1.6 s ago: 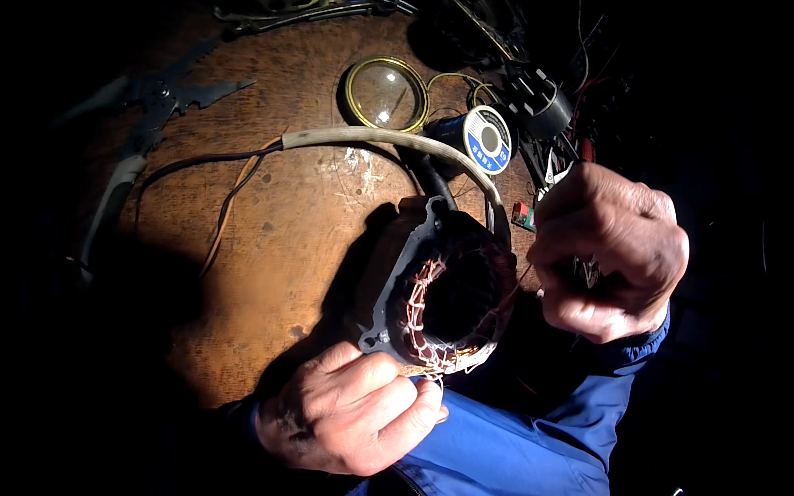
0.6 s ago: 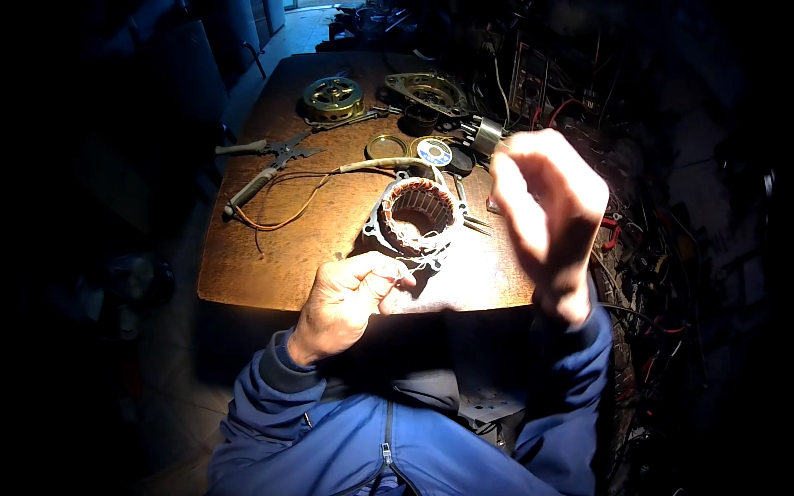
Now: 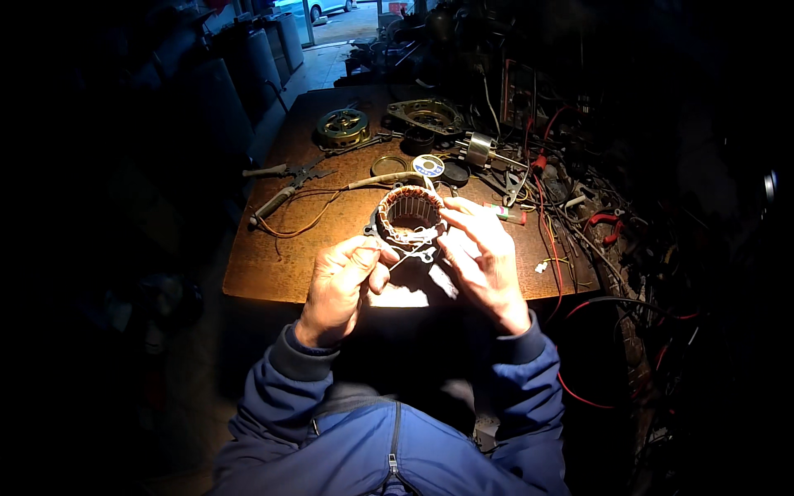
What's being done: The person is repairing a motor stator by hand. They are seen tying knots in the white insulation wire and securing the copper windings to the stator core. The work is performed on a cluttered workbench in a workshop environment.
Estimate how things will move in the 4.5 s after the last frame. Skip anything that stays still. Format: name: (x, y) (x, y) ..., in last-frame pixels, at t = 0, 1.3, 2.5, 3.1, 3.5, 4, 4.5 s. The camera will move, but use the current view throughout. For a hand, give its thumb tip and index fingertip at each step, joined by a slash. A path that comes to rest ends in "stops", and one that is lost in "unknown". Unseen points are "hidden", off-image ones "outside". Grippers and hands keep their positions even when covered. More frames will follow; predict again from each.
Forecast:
left hand: (377, 241)/(396, 258) (395, 249)/(401, 229) (367, 215)/(371, 216) (408, 242)/(406, 233) (407, 240)/(407, 234) (411, 217)/(402, 225) (379, 158)/(388, 164)
right hand: (444, 242)/(447, 216) (438, 238)/(435, 229) stops

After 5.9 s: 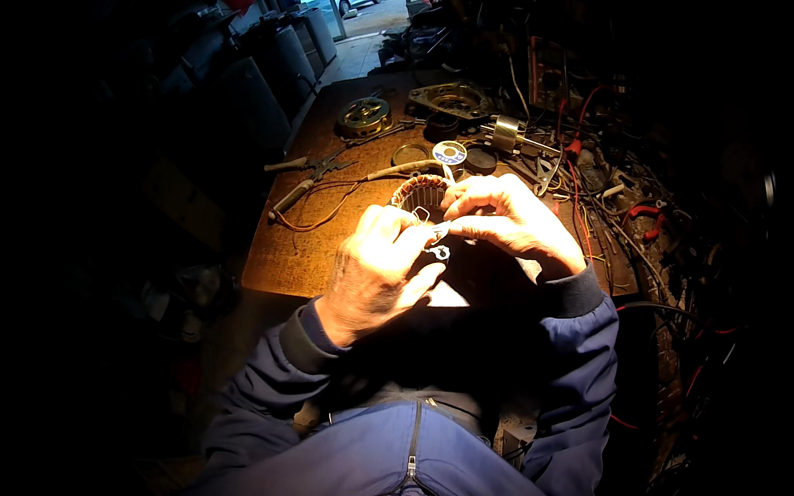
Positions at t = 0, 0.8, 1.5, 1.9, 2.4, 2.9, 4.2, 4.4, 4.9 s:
white lacing string: (423, 221) (423, 224) (423, 229) (425, 232) (423, 221) (431, 232) (436, 300) (437, 309) (419, 265)
left hand: (434, 266)/(431, 236) (425, 252)/(422, 243) (419, 251)/(414, 219) (409, 227)/(409, 198) (394, 241)/(416, 218) (416, 242)/(435, 221) (426, 371)/(431, 364) (447, 405)/(454, 403) (420, 335)/(418, 321)

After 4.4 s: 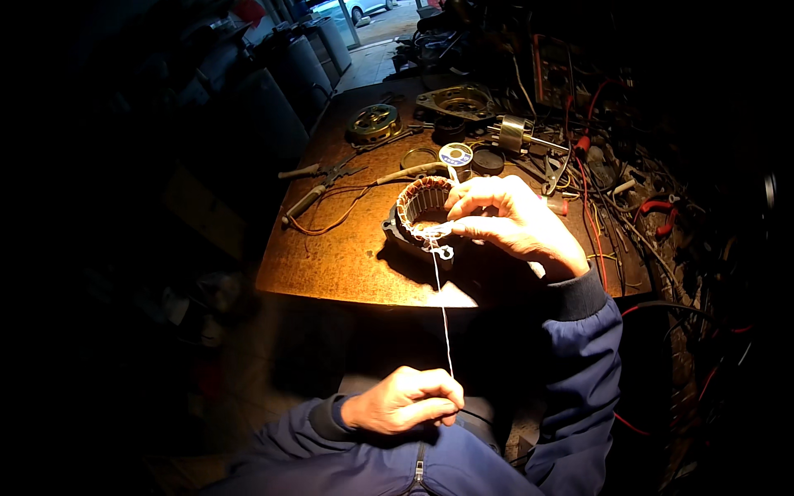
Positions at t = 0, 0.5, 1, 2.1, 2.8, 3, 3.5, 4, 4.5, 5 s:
white lacing string: (443, 310) (425, 266) (431, 258) (426, 248) (435, 246) (435, 242) (433, 240) (434, 240) (427, 266) (405, 282)
left hand: (452, 407)/(459, 406) (426, 336)/(423, 322) (428, 253)/(418, 244) (450, 272)/(440, 266) (432, 260)/(432, 252) (434, 267)/(434, 260) (430, 272)/(430, 266) (428, 279)/(426, 272) (417, 253)/(418, 249) (425, 232)/(428, 248)

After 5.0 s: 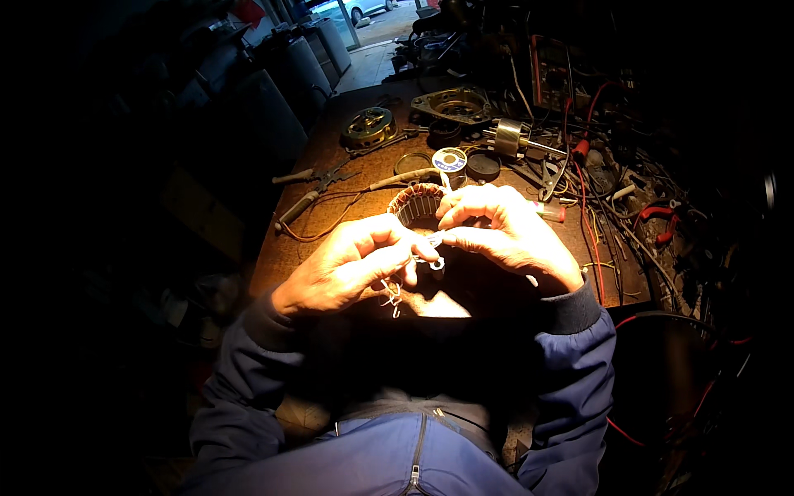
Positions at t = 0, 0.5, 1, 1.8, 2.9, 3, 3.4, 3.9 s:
white lacing string: (393, 293) (401, 256) (397, 248) (379, 244) (384, 238) stops
left hand: (413, 243)/(417, 258) (403, 201)/(403, 213) (403, 207)/(403, 220) (387, 192)/(389, 207) (386, 190)/(391, 206) (387, 190)/(392, 206) (390, 192)/(394, 207) (385, 183)/(389, 200)
right hand: (445, 239)/(451, 231) (446, 246)/(449, 235) (445, 241)/(451, 230) (447, 243)/(451, 231) (424, 283)/(411, 266) (419, 282)/(410, 265) (400, 256)/(391, 241) (453, 266)/(442, 239)

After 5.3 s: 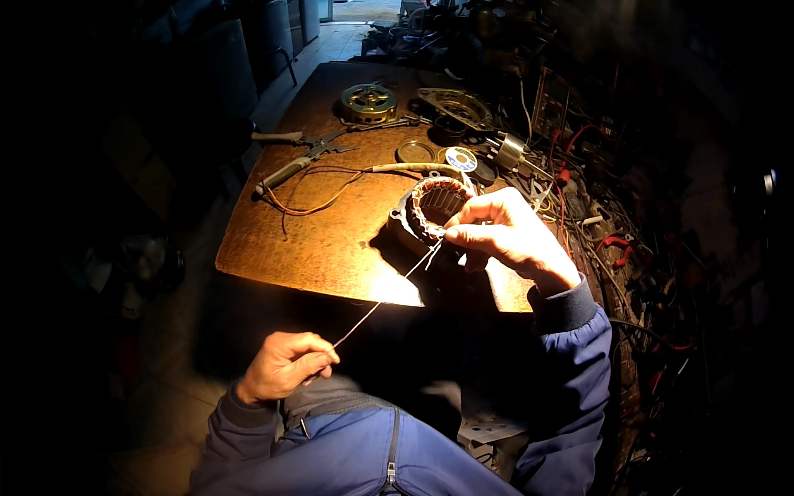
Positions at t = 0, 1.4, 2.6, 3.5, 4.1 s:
white lacing string: (382, 301) (374, 306) (397, 309) (405, 259) (368, 326)
left hand: (328, 355)/(332, 360) (300, 363)/(303, 357) (360, 348)/(357, 342) (355, 287)/(349, 280) (298, 333)/(296, 318)
right hand: (447, 235)/(450, 240) (450, 234)/(451, 237) (460, 223)/(464, 227) (455, 229)/(455, 234) (459, 231)/(458, 233)

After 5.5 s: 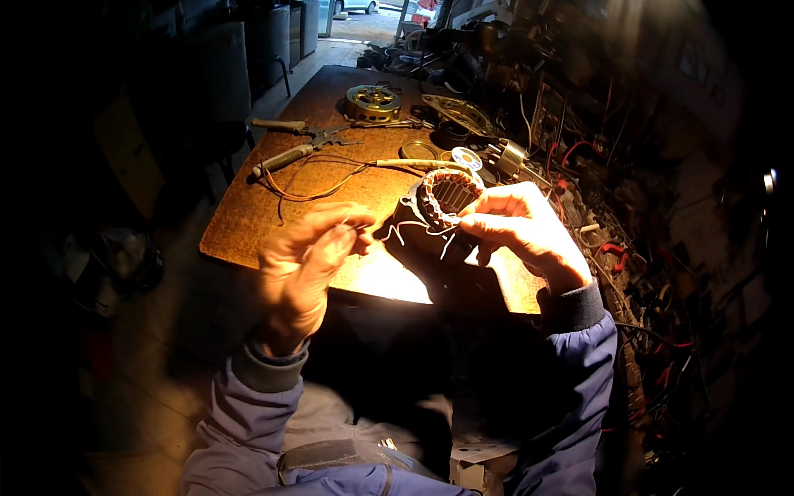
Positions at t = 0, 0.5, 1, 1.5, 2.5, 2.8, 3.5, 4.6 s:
white lacing string: (397, 228) (384, 297) (376, 296) (364, 298) (364, 288) (411, 247) (434, 231) (444, 240)
left hand: (344, 236)/(360, 214) (315, 296)/(333, 301) (299, 299)/(327, 296) (260, 323)/(273, 309) (304, 301)/(305, 301) (367, 263)/(383, 243) (413, 217)/(420, 204) (429, 231)/(438, 220)
right hand: (465, 224)/(461, 230) (466, 221)/(465, 230) (472, 218)/(473, 223) (479, 213)/(483, 221) (464, 219)/(465, 230) stops

